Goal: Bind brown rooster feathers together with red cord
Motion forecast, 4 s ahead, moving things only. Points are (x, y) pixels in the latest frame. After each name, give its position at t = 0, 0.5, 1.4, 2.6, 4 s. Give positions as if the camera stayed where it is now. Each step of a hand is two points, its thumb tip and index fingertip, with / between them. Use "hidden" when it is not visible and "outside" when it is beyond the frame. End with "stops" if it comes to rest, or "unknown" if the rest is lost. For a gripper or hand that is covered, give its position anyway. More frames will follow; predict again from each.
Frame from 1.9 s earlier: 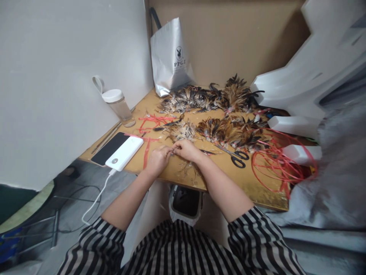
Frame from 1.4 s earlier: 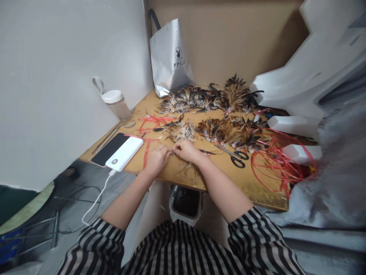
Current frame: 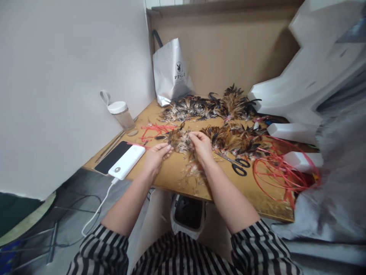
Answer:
brown rooster feather bundle: (176, 140) (193, 129) (191, 130) (190, 129) (205, 140)
left hand: (172, 147)/(170, 146) (194, 137)/(192, 136) (193, 137)/(190, 136) (190, 138)/(188, 137) (194, 148)/(195, 146)
right hand: (189, 135)/(188, 136) (195, 132)/(196, 137) (192, 133)/(196, 137) (192, 134)/(194, 137) (209, 144)/(212, 149)

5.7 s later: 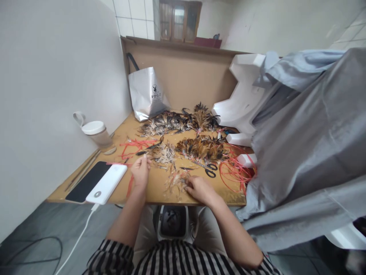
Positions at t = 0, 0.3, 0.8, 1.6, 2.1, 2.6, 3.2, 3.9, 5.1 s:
small bunch of light brown feathers: hidden hidden (157, 157) (162, 152) (160, 154) stops
left hand: (146, 157)/(150, 159) (150, 158)/(154, 160) (151, 157)/(155, 159) (160, 158)/(160, 158) (158, 159)/(158, 161) stops
right hand: (188, 187)/(188, 187) (177, 175)/(174, 174) (164, 157)/(164, 158) (163, 159)/(162, 160) (162, 161)/(162, 162) (165, 165)/(165, 167) (167, 162)/(167, 164) (160, 159)/(161, 161) (170, 165)/(169, 167)

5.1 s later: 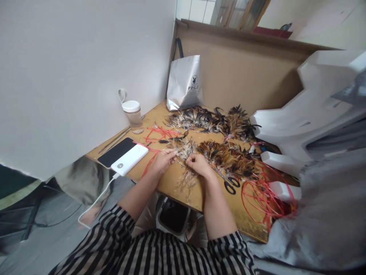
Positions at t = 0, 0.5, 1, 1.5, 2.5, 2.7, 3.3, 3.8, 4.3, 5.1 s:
right hand: (188, 163)/(187, 164) (188, 166)/(187, 168) (181, 155)/(180, 157) (180, 157)/(180, 160) (178, 157)/(176, 158) (179, 156)/(178, 158) (184, 154)/(183, 154) (188, 152)/(186, 150) (187, 152)/(185, 152) (191, 156)/(190, 158)

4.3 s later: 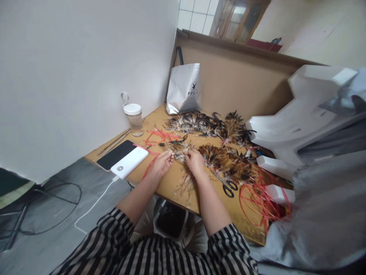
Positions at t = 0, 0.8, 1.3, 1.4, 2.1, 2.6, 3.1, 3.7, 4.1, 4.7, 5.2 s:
small bunch of light brown feathers: (177, 148) (176, 149) (177, 150) (177, 149) (183, 154) (183, 153) (183, 153) (183, 153) (184, 153) (183, 153) (177, 149)
left hand: (172, 153)/(172, 152) (173, 153)/(173, 152) (173, 154)/(173, 153) (173, 153)/(173, 153) (179, 161)/(180, 160) (181, 162)/(180, 162) (181, 159)/(180, 160) (182, 160)/(183, 162) (183, 161)/(182, 162) (185, 164)/(182, 163) (173, 153)/(172, 153)
right hand: (187, 155)/(185, 156) (191, 159)/(190, 161) (193, 164)/(194, 167) (193, 164)/(193, 167) (191, 155)/(191, 157) (189, 156)/(189, 151) (182, 161)/(183, 164) (184, 158)/(184, 161) (184, 159)/(184, 161) (183, 160)/(183, 162) (188, 165)/(188, 167)

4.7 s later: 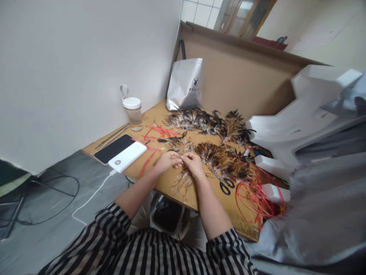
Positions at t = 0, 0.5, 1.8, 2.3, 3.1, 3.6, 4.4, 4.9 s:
small bunch of light brown feathers: (182, 149) (175, 145) (179, 148) (181, 149) (181, 149) (182, 149) (181, 149) (178, 146)
left hand: (183, 161)/(181, 159) (171, 149)/(170, 149) (177, 155)/(177, 154) (180, 157)/(178, 159) (180, 158)/(179, 158) (182, 159)/(181, 159) (181, 159)/(182, 159) (174, 150)/(174, 151)
right hand: (182, 156)/(182, 159) (187, 162)/(186, 164) (183, 157)/(183, 159) (181, 159)/(182, 161) (182, 156)/(183, 156) (182, 156)/(183, 156) (183, 154)/(184, 156) (190, 148)/(189, 149)

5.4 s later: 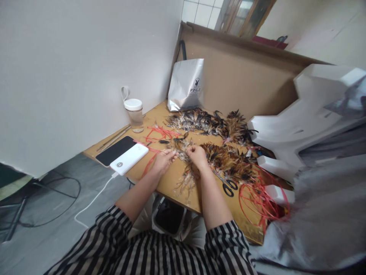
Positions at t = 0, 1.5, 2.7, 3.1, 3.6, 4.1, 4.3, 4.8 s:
left hand: (176, 153)/(176, 153) (181, 156)/(180, 156) (180, 157)/(180, 157) (181, 157)/(180, 156) (181, 158)/(182, 159) (180, 157)/(179, 156) (181, 157)/(180, 157) (182, 159)/(182, 159)
right hand: (188, 151)/(187, 153) (182, 154)/(185, 157) stops

